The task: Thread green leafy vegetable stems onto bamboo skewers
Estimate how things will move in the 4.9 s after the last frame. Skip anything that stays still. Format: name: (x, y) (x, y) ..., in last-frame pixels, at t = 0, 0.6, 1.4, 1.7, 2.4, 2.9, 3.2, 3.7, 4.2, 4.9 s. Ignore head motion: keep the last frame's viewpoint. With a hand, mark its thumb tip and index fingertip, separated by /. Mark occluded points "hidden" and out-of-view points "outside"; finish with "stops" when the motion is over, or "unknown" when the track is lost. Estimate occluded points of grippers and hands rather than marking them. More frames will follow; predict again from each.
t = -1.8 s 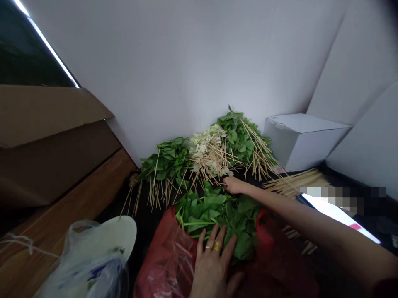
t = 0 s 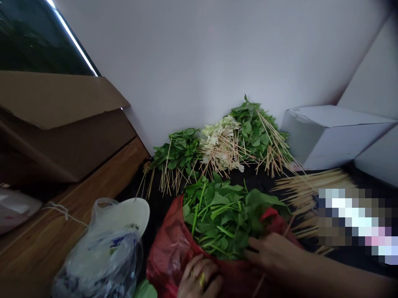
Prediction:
green leaf with stem: hidden hidden (211, 192) (201, 185) (199, 198) (197, 208) (198, 209) (200, 208) (218, 199) (238, 187)
bamboo skewer: (275, 254) (258, 223) (242, 196) (246, 185) (248, 191) (243, 193) (242, 193) (242, 194) (248, 187) (270, 169)
left hand: (216, 278)/(223, 277) (202, 209)/(206, 206) (211, 191)/(208, 188) (185, 181)/(183, 180) unknown
right hand: (251, 259)/(248, 265) (220, 193)/(225, 181) (222, 190)/(220, 194) (227, 183)/(218, 179) (229, 188)/(217, 181) (226, 192)/(213, 186) (225, 192)/(213, 186) (224, 192)/(217, 190) (232, 178)/(228, 180) (250, 160)/(246, 163)

